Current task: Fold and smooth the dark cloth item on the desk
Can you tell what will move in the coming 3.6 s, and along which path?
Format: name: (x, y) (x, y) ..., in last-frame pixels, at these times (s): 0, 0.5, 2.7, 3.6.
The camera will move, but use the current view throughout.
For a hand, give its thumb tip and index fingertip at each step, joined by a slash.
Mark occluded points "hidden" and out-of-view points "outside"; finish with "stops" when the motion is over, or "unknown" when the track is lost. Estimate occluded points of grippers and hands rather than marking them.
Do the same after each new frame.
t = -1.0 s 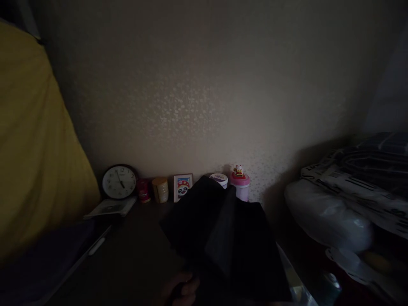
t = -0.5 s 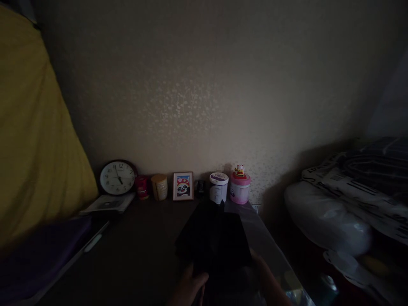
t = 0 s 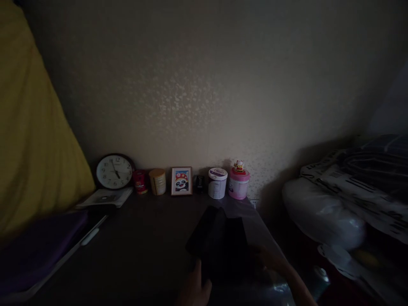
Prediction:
black folding umbrella: (217, 247) (224, 252) (223, 250) (222, 254)
right hand: (249, 256)/(243, 254) (257, 239)/(251, 237) (211, 237)/(207, 237) (214, 229)/(210, 231)

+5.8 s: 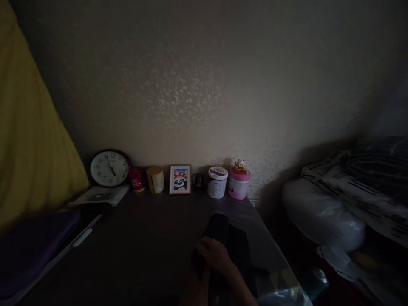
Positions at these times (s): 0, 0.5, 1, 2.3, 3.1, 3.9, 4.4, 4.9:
right hand: (199, 245)/(198, 247) (203, 255)/(200, 263) (217, 217)/(213, 218) (232, 239)/(233, 232) (206, 236)/(206, 233) (210, 243)/(204, 244) (214, 227)/(210, 228) (248, 235)/(246, 232)

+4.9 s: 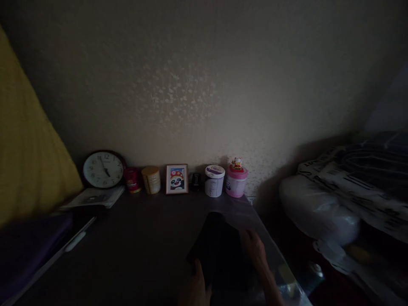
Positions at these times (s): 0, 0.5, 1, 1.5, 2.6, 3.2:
black folding umbrella: (218, 252) (217, 252) (215, 250) (211, 249) (212, 244) (213, 249)
right hand: (246, 233)/(243, 230) (243, 245)/(240, 244) (236, 237)/(235, 238) (213, 222)/(214, 218) (202, 254)/(195, 254) (221, 215)/(217, 213)

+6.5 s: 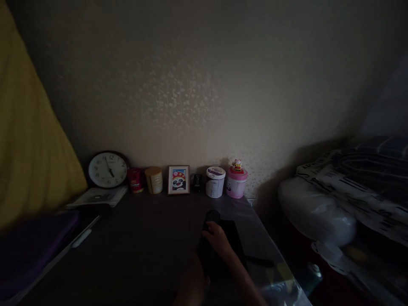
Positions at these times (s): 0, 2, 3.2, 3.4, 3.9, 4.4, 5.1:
right hand: (205, 233)/(205, 223) (235, 221)/(234, 219) (228, 234)/(226, 229) (231, 236)/(230, 232) (209, 229)/(211, 223) (201, 235)/(201, 230) (201, 251)/(194, 251)

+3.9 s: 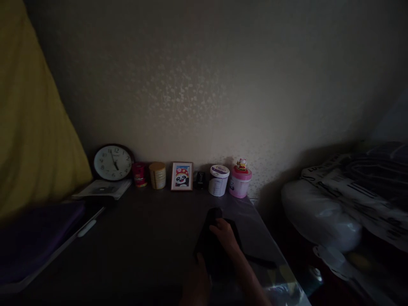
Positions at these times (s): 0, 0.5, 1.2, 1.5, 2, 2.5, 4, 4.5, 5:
right hand: (212, 227)/(213, 221) (204, 232)/(204, 227) (204, 248)/(197, 248) (208, 226)/(202, 226) (208, 224)/(205, 225) (237, 225)/(235, 222) (204, 237)/(203, 228) (200, 238)/(196, 239) (198, 245)/(192, 246)

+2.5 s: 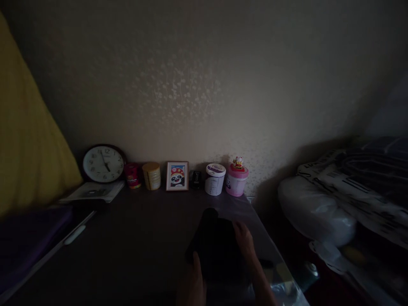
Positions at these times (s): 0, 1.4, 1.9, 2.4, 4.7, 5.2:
left hand: (198, 281)/(196, 255) (200, 275)/(199, 252) (200, 282)/(198, 252) (196, 277)/(199, 258) (204, 280)/(195, 265) (206, 279)/(197, 254)
right hand: (234, 225)/(232, 221) (199, 239)/(199, 229) (196, 240)/(192, 241) (193, 248)/(187, 249) unknown

